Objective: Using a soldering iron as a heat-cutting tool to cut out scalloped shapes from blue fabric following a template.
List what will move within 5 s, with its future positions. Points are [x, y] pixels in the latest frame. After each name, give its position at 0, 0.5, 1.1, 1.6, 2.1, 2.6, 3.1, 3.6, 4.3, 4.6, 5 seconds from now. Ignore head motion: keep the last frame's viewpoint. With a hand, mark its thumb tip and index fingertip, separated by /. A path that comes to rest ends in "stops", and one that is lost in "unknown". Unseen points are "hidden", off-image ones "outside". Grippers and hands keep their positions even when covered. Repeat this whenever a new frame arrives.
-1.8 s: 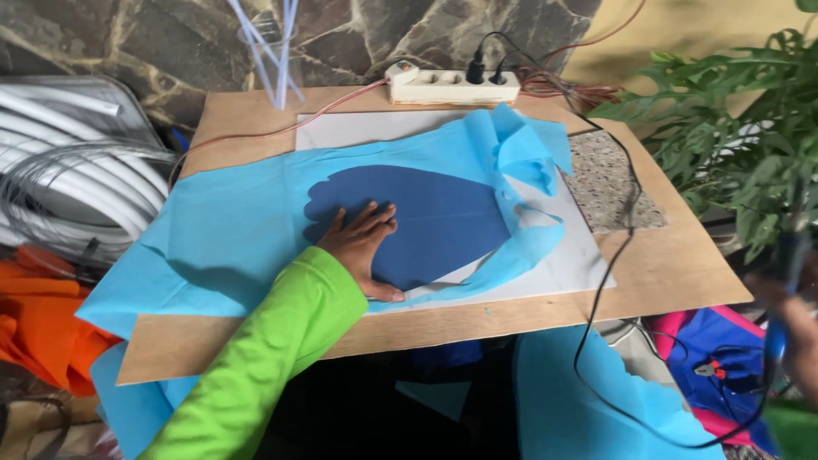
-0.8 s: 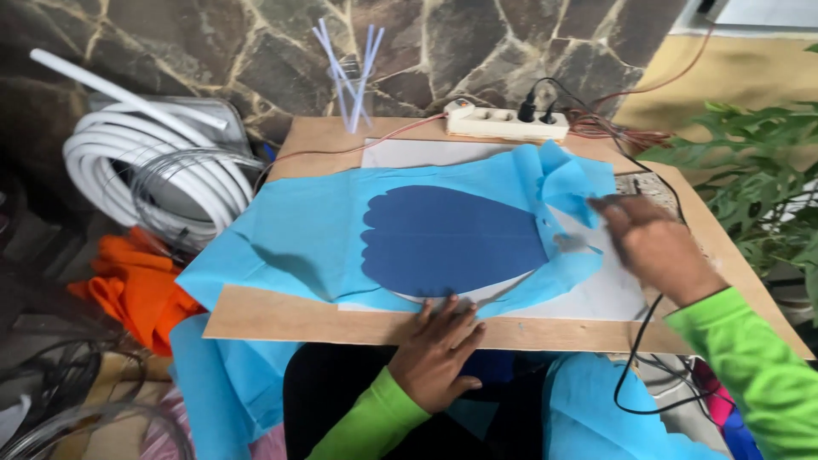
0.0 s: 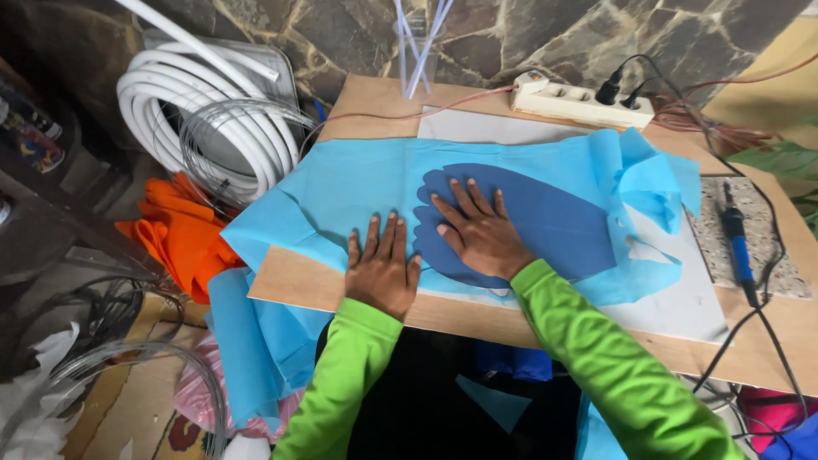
blue and black soldering iron: [738, 239] [738, 239] [738, 239] [738, 239] [738, 239] [738, 239] [738, 239] [737, 251] [786, 224] [606, 195] [557, 174]
left hand: [418, 259]/[403, 220] [413, 269]/[397, 223] [405, 268]/[383, 220] [414, 230]/[413, 189] [413, 229]/[400, 190] [391, 208]/[384, 178] [485, 245]/[466, 199] [501, 255]/[488, 230] [516, 244]/[510, 212] stops

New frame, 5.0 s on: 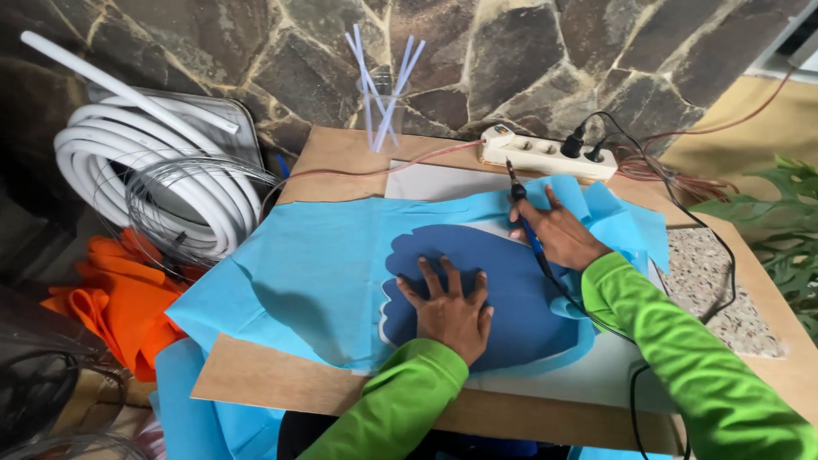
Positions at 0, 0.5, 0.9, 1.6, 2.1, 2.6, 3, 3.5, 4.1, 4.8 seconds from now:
blue and black soldering iron: [528, 226] [494, 225] [456, 214] [440, 216] [473, 186] [510, 193] [511, 203] [501, 200] [500, 193] [513, 192]
left hand: [487, 311]/[481, 279] [485, 309]/[481, 277] [487, 310]/[478, 276] [487, 311]/[478, 281] [488, 311]/[477, 277] [494, 313]/[459, 265] stops
right hand: [510, 237]/[516, 219] [476, 239]/[479, 225] [454, 216]/[446, 214] [422, 224]/[426, 218] [453, 198]/[442, 168] [466, 199]/[460, 185] [469, 196]/[472, 213] [459, 197]/[463, 204] [460, 191]/[466, 201] [477, 193]/[480, 201]

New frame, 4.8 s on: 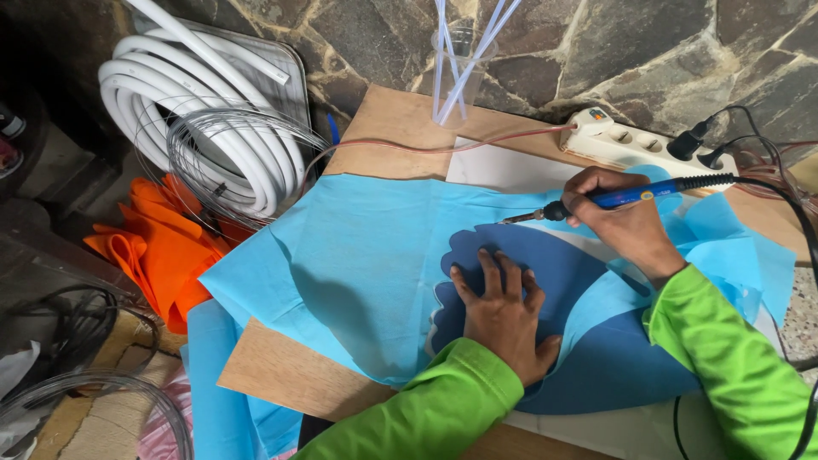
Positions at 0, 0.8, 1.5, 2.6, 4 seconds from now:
blue and black soldering iron: [610, 199] [599, 213] [583, 221] [553, 227] [545, 247]
right hand: [569, 197]/[571, 209] [550, 207]/[562, 217] [533, 213]/[548, 223] [501, 221]/[512, 232] [492, 242]/[501, 254]

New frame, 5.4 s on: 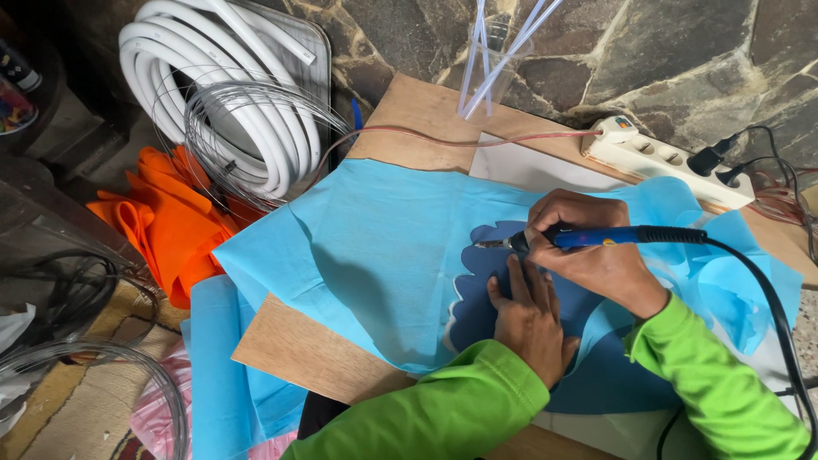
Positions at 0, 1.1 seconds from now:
blue and black soldering iron: [585, 238] [590, 257]
right hand: [528, 228]/[540, 241] [542, 259]/[542, 266]

